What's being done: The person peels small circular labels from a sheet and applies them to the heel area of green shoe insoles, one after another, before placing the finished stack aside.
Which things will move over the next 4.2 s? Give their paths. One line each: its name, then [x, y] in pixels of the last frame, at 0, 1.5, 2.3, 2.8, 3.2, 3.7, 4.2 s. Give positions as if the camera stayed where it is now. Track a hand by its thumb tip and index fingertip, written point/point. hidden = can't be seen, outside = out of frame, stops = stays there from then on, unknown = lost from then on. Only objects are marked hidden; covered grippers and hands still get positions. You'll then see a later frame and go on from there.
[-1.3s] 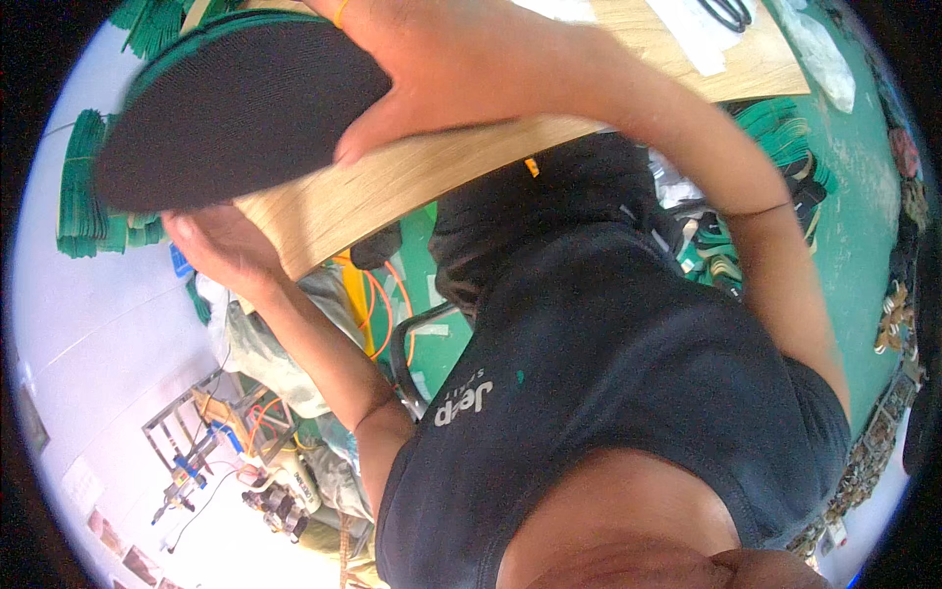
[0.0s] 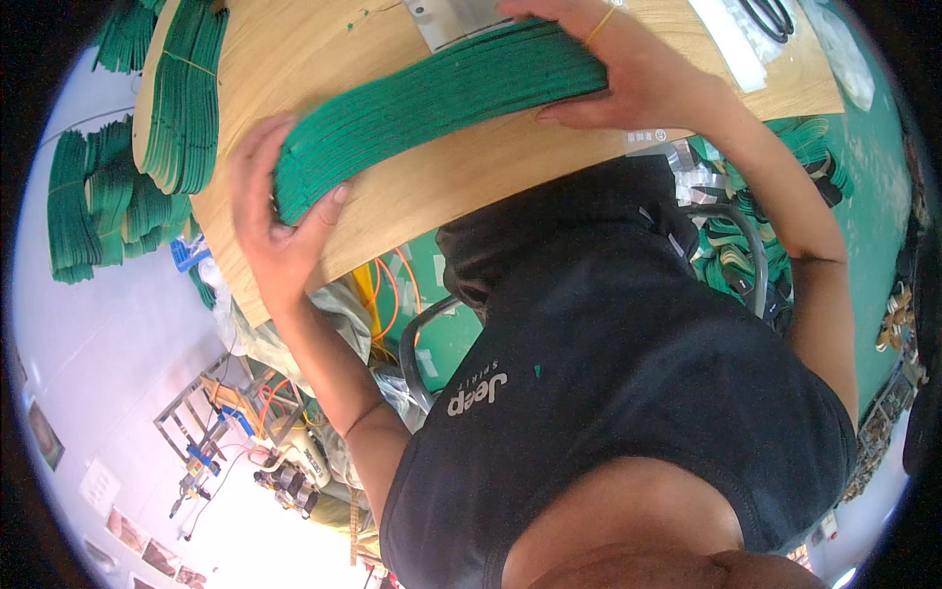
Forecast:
stack of black and green insoles: [434, 100] [453, 144] [495, 135] [481, 140] [448, 89] [422, 46] [399, 30]
left hand: [343, 169]/[286, 115] [326, 186]/[300, 130] [384, 276]/[283, 158] [372, 244]/[273, 159] [355, 196]/[251, 119] [339, 153]/[267, 90] [324, 124]/[248, 61]
right hand: [551, 102]/[519, 15] [557, 130]/[539, 55] [609, 146]/[587, 25] [605, 142]/[575, 40] [573, 69]/outside [551, 36]/outside [540, 18]/outside

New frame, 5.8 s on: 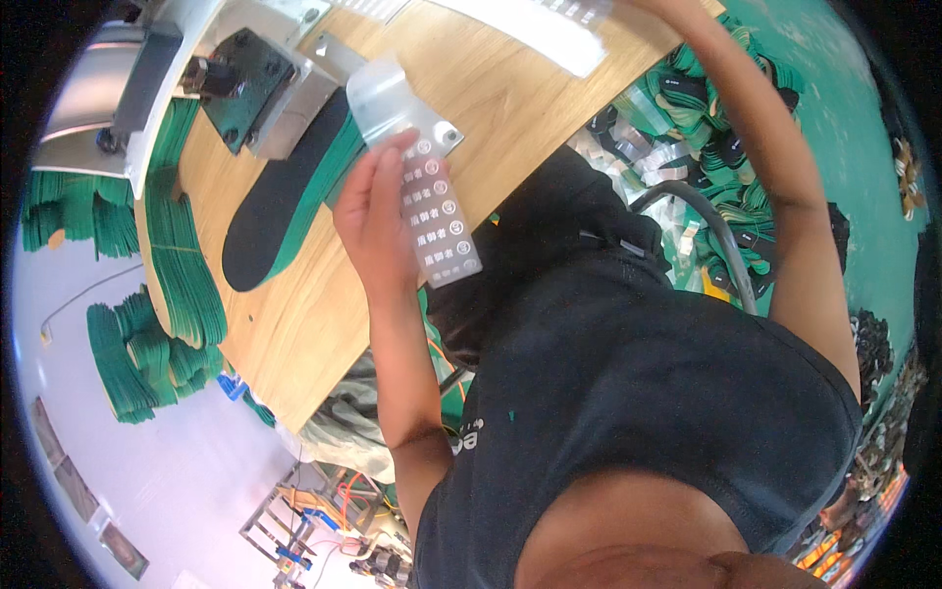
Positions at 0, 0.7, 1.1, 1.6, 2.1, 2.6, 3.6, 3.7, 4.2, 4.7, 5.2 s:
translucent strip of logo labels: [430, 199] [398, 202] [403, 207] [416, 215] [441, 237] [411, 229] [356, 249] [357, 214] [357, 183] stops
large black scissors: hidden [563, 71] [546, 175] [531, 179] [540, 201] [626, 101] outside stops
left hand: [389, 158]/[408, 137] [379, 170]/[309, 140] [389, 186]/[352, 137] [419, 196]/[354, 134] [416, 198]/[353, 131] [372, 181]/[312, 139] [288, 234]/[234, 206] [259, 205]/[218, 185] [322, 189]/[278, 157] stops
right hand: outside [616, 129]/[542, 80] [608, 250]/[537, 177] [604, 258]/[523, 176] [590, 270]/[532, 191] [620, 130]/[612, 80] [383, 228]/[396, 239] [374, 199]/[386, 221] [355, 150]/[368, 172] [351, 133]/[356, 155] [349, 133]/[352, 154]

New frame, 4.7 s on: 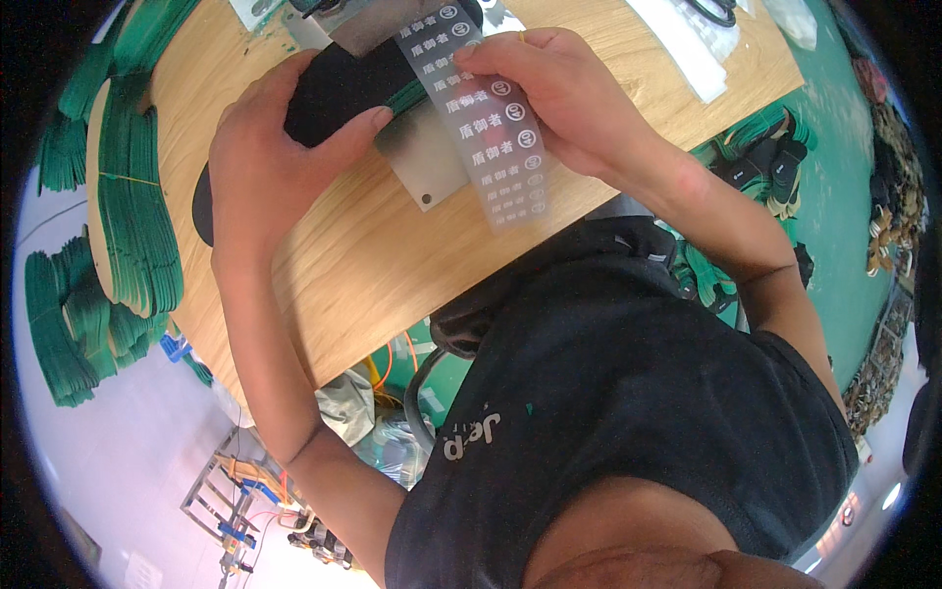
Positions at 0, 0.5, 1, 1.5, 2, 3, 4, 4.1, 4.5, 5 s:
stack of black and green insoles: [341, 96] [340, 100] [337, 106] [354, 100] [329, 112] [328, 102] [297, 124] [299, 123] [325, 100] [298, 121]
translucent strip of logo labels: [483, 118] [486, 121] [485, 133] [560, 124] [494, 125] [535, 109] [487, 118] [488, 124] [483, 120] [506, 86]
left hand: [375, 114]/[317, 59] [381, 117]/[322, 58] [381, 122]/[323, 59] [314, 121]/[300, 110] [255, 138]/[252, 159] [366, 120]/[312, 53] [238, 121]/[237, 104] [247, 125]/[246, 109] [372, 125]/[329, 65] [255, 116]/[238, 89]
right hand: [463, 53]/[454, 84] [461, 52]/[448, 81] [459, 48]/[451, 82] [563, 43]/[544, 78] [470, 54]/[465, 87] [547, 32]/[528, 63] [480, 57]/[468, 78] [472, 54]/[460, 74] [476, 52]/[478, 90] [505, 34]/[509, 65]

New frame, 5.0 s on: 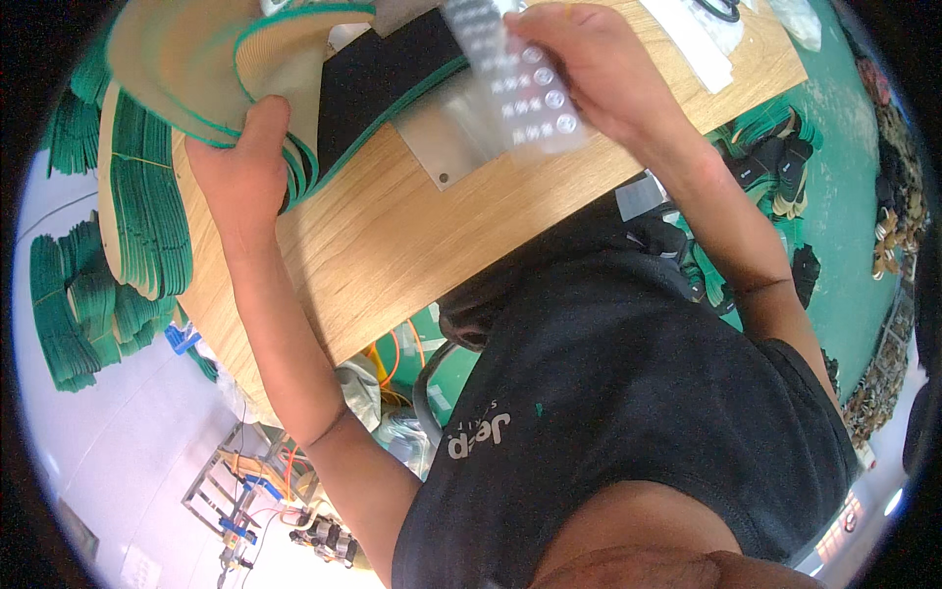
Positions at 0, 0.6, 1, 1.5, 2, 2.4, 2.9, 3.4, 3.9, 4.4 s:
stack of black and green insoles: [316, 100] [314, 98] [345, 85] [315, 102] [310, 111] [332, 81] [324, 81] [306, 110] [323, 98] [331, 83]
translucent strip of logo labels: [518, 74] [500, 96] [484, 100] [489, 69] [488, 81] [479, 95] [580, 40] [479, 69] [491, 76] [503, 52]
left hand: [272, 96]/[256, 71] [267, 99]/[253, 75] [391, 117]/[342, 52] [270, 100]/[249, 71] [261, 99]/[240, 78] [378, 99]/[346, 61] [340, 102]/[316, 63] [260, 104]/[232, 77] [309, 107]/[285, 87] [363, 108]/[319, 64]
right hand: [517, 24]/[521, 54] [491, 38]/[507, 78] [487, 43]/[503, 83] [504, 28]/[514, 64] [488, 38]/[511, 77] [482, 38]/[499, 80] outside/[572, 29] [488, 36]/[493, 79] [488, 39]/[495, 81] [531, 27]/[530, 62]

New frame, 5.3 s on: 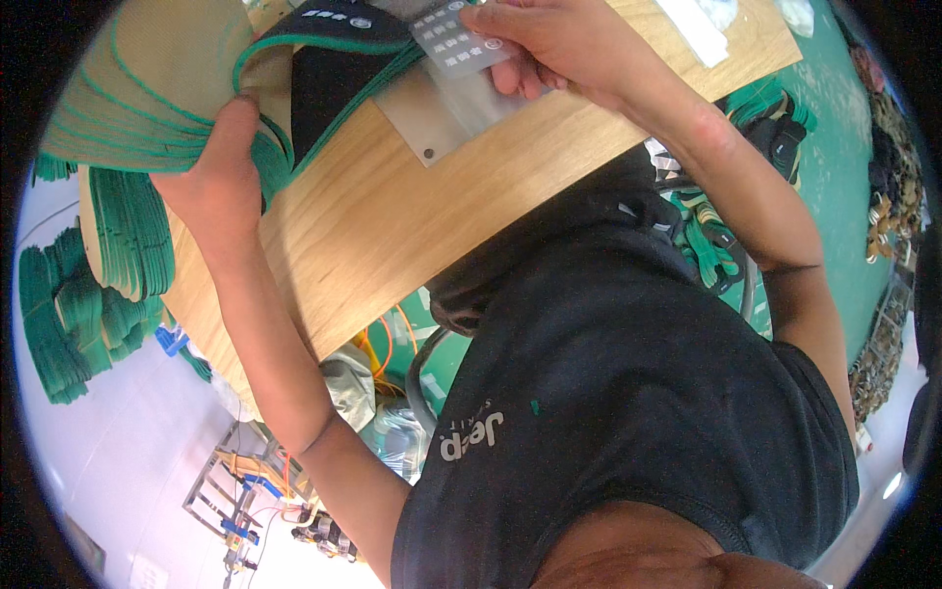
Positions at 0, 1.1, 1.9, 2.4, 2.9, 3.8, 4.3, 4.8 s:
stack of black and green insoles: [283, 96] [276, 102] [311, 63] [331, 56] [275, 91] [265, 112] [329, 59] [274, 79]
translucent strip of logo labels: [459, 41] [445, 35] [448, 40] [451, 41] [454, 41] [445, 35] [451, 32] [450, 22]
left hand: [246, 82]/[211, 70] [238, 92]/[208, 76] [360, 95]/[311, 67] [361, 98]/[320, 37] [259, 90]/[230, 85] [221, 104]/[185, 99] [356, 97]/[289, 38] [256, 98]/[220, 86]
right hand: [476, 18]/[493, 57] [468, 17]/[496, 60] [476, 28]/[490, 64] outside/[533, 14] [483, 20]/[493, 56] [473, 24]/[491, 58] [481, 21]/[492, 55] [480, 16]/[497, 52]

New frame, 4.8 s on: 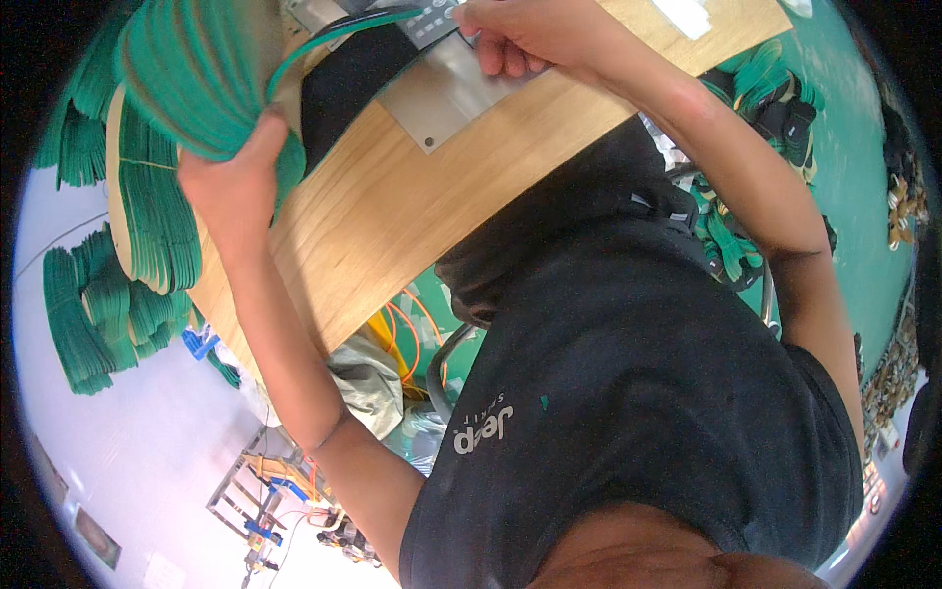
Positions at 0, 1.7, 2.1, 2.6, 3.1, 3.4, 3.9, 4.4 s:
stack of black and green insoles: [287, 85] [289, 99] [288, 102] [277, 123] [289, 108] [290, 104] stops
left hand: [272, 102]/[239, 93] [264, 102]/[236, 95] [262, 108]/[236, 98] [250, 116]/[217, 108] [260, 97]/[233, 91] [264, 97]/[236, 90] [273, 105]/[245, 99] [277, 108]/[243, 102]
right hand: [469, 17]/[488, 47] outside/[520, 17] [568, 48]/[546, 65] [567, 481]/[548, 319] [557, 459]/[573, 298] [588, 449]/[562, 295] [584, 361]/[541, 231] [707, 291]/[570, 168]

